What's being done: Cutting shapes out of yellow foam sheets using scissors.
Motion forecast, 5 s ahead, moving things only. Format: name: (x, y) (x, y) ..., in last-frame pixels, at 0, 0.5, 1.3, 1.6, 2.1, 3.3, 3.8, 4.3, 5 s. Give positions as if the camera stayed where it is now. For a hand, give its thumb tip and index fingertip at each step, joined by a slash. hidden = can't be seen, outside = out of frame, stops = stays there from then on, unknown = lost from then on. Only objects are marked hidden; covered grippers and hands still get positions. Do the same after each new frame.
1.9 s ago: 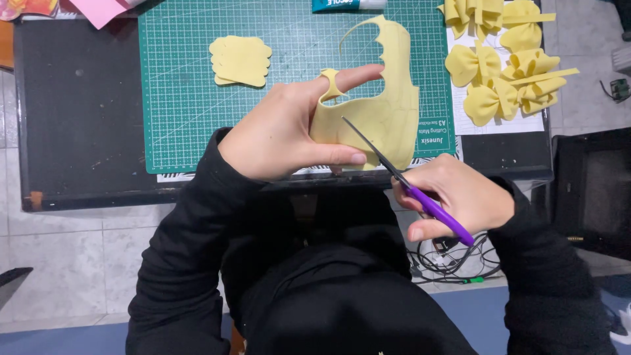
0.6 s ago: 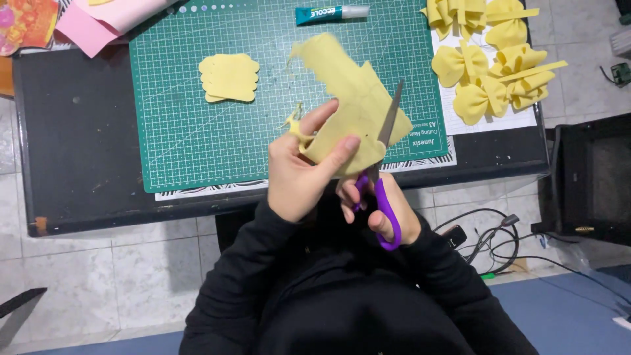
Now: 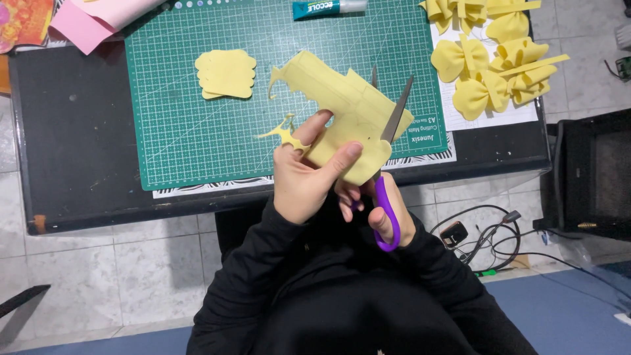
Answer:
purple-handled scissors: (381, 177) (388, 182) (397, 182) (408, 187) (413, 187) (392, 183) (387, 184) (385, 184) (381, 188)
yellow foam sheet: (351, 122) (354, 123) (359, 127) (360, 130) (361, 133) (359, 148) (354, 141) (355, 141) (356, 148)
left hand: (354, 148)/(334, 112) (354, 153)/(336, 93) (355, 154)/(353, 61) (352, 161)/(359, 44) (354, 158)/(355, 51) (352, 158)/(354, 127) (350, 167)/(334, 110) (351, 157)/(332, 107) (352, 165)/(319, 121)
right hand: (385, 222)/(351, 204) (381, 229)/(378, 212) (393, 239)/(399, 211) (400, 245)/(425, 211) (408, 240)/(437, 211) (399, 225)/(385, 218) (394, 225)/(366, 214) (405, 228)/(351, 202) (386, 228)/(339, 200)

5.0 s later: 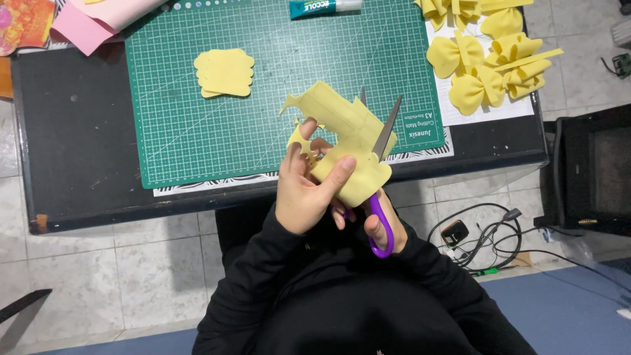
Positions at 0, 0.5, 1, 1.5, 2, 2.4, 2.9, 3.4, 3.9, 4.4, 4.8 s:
purple-handled scissors: (377, 187) (381, 189) (385, 186) (395, 186) (405, 188) (409, 188) (395, 192) (388, 200) (380, 194) stops
yellow foam sheet: (351, 148) (351, 149) (355, 149) (357, 151) (353, 152) (354, 152) (356, 159) (354, 158) (354, 160) (362, 169) (362, 172)
left hand: (347, 166)/(314, 122) (346, 166)/(317, 109) (350, 162)/(336, 86) (352, 164)/(356, 73) (349, 170)/(367, 56) (352, 169)/(358, 64) (357, 182)/(366, 106) (358, 182)/(345, 90) (348, 157)/(337, 107) (359, 164)/(333, 112) (358, 167)/(332, 112)
right hand: (381, 227)/(335, 200) (378, 234)/(372, 223) (384, 235)/(377, 214) (397, 239)/(400, 212) (401, 242)/(425, 212) (407, 241)/(433, 209) (399, 244)/(408, 217) (404, 241)/(383, 232) (382, 237)/(363, 219) (377, 237)/(338, 204) (380, 238)/(339, 202)

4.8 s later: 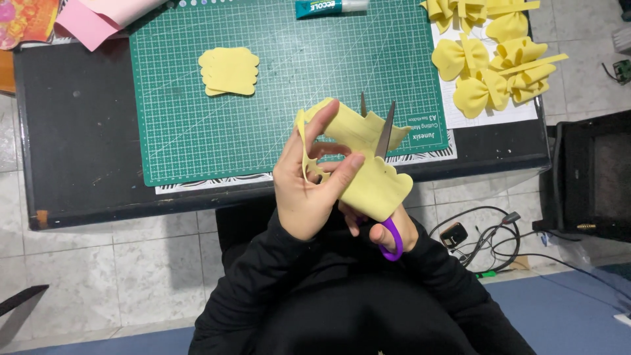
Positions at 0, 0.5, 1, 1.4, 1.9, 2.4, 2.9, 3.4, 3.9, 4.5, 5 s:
purple-handled scissors: (382, 187) (387, 188) (391, 191) (386, 179) (378, 170) (372, 169) (374, 171) (379, 176) (380, 177) (384, 177) (391, 183)
yellow foam sheet: (365, 168) (367, 168) (363, 166) (361, 136) (355, 130) (347, 134) (340, 138) (332, 138) (329, 133) (327, 127) (327, 127)
left hand: (361, 162)/(335, 106) (368, 165)/(350, 102) (368, 162)/(360, 87) (313, 87)/(315, 71) (347, 176)/(336, 138) (354, 135)/(344, 165) (350, 136)/(343, 159) (356, 140)/(341, 147) (355, 144)/(338, 132) (354, 149)/(327, 86) (356, 153)/(330, 85)
right hand: (381, 234)/(341, 198) (382, 236)/(348, 205) (388, 239)/(378, 219) (383, 216)/(377, 211) (383, 196)/(354, 196) (349, 213)/(341, 201) (364, 216)/(355, 206) (362, 226)/(368, 213) (367, 231)/(368, 209) (376, 232)/(380, 207) (376, 236)/(396, 217)

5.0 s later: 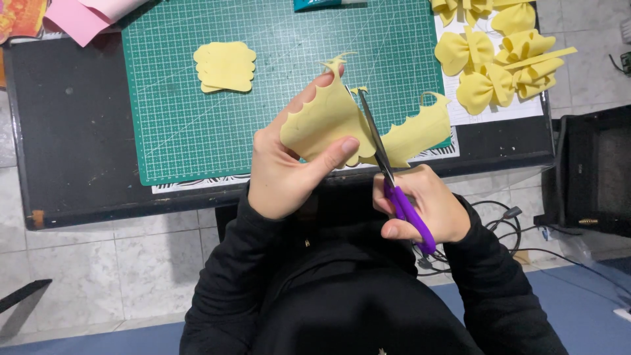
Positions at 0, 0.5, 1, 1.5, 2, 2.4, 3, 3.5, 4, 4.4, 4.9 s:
purple-handled scissors: (391, 181) (385, 180) (383, 179) (381, 180) (381, 181) (381, 181) (381, 185) (379, 177) (379, 177) (375, 173) (379, 170)
yellow foam sheet: (326, 124) (328, 123) (326, 125) (329, 128) (332, 132) (333, 134) (335, 129) (342, 136) (341, 136) (339, 134) (345, 141)
left hand: (356, 150)/(330, 81) (354, 143)/(333, 80) (351, 145)/(333, 81) (346, 121)/(340, 119) (349, 129)/(345, 116) (352, 126)/(342, 107) (357, 120)/(349, 80) (366, 137)/(346, 66) (365, 136)/(346, 66) (359, 133)/(349, 115) (367, 137)/(363, 124)
right hand: (376, 235)/(397, 216) (368, 234)/(385, 209) (363, 231)/(388, 212) (358, 230)/(380, 214) (359, 231)/(380, 213) (355, 226)/(380, 213) (359, 239)/(375, 212) (359, 226)/(362, 201) (352, 219)/(373, 212) (344, 217)/(367, 208) (354, 216)/(361, 196)

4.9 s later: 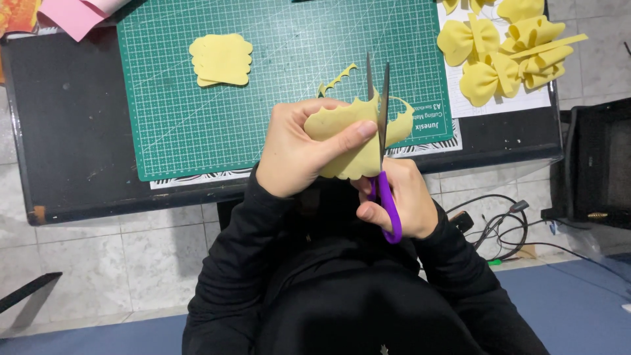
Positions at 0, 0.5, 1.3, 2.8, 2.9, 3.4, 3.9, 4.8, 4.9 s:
purple-handled scissors: (381, 166) (380, 165) (390, 164) (384, 161) (386, 162) (393, 162) (399, 161) (416, 168) (418, 168)
yellow foam sheet: (344, 136) (346, 129) (346, 131) (331, 106) (330, 106) (344, 103) (342, 102) (349, 110) (351, 111)
left hand: (366, 133)/(363, 119) (368, 121)/(360, 118) (377, 131)/(365, 129) (364, 131)/(340, 62) (364, 134)/(341, 56) (375, 134)/(349, 53) (365, 135)/(346, 34) (355, 157)/(355, 37) (357, 159)/(358, 43)
right hand: (354, 213)/(363, 193) (347, 210)/(366, 199) (369, 218)/(378, 202) (370, 216)/(372, 193) (372, 220)/(377, 196) (378, 221)/(381, 194) (385, 222)/(395, 193) (418, 232)/(443, 194) (420, 233)/(447, 195)

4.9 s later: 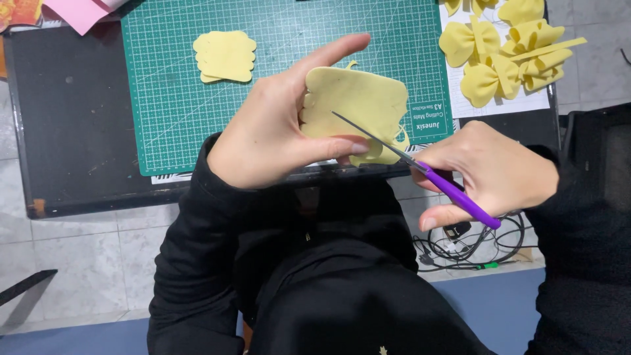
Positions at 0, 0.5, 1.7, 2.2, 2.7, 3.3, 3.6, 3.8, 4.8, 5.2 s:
purple-handled scissors: (418, 166) (395, 165) (381, 165) (385, 160) (394, 163) (410, 172) (415, 172) (415, 173) (385, 156) (388, 158)
yellow foam sheet: (354, 107) (349, 120) (350, 131) (352, 129) (345, 121) (350, 114) (349, 112) (350, 114) (366, 140) (369, 143)
left hand: (358, 155)/(362, 41) (372, 149)/(349, 90) (352, 127)/(351, 141) (365, 130)/(359, 146) (366, 126)/(355, 130) (363, 140)/(337, 85) (361, 141)/(323, 69) (359, 141)/(334, 76) (358, 129)/(362, 128) (360, 132)/(366, 132)
right hand: (420, 230)/(447, 193) (395, 229)/(391, 198) (376, 222)/(358, 203) (386, 220)/(362, 192) (383, 228)/(390, 203) (402, 236)/(429, 204) (409, 235)/(439, 204) (410, 233)/(443, 201) (394, 215)/(347, 187) (389, 213)/(349, 181)

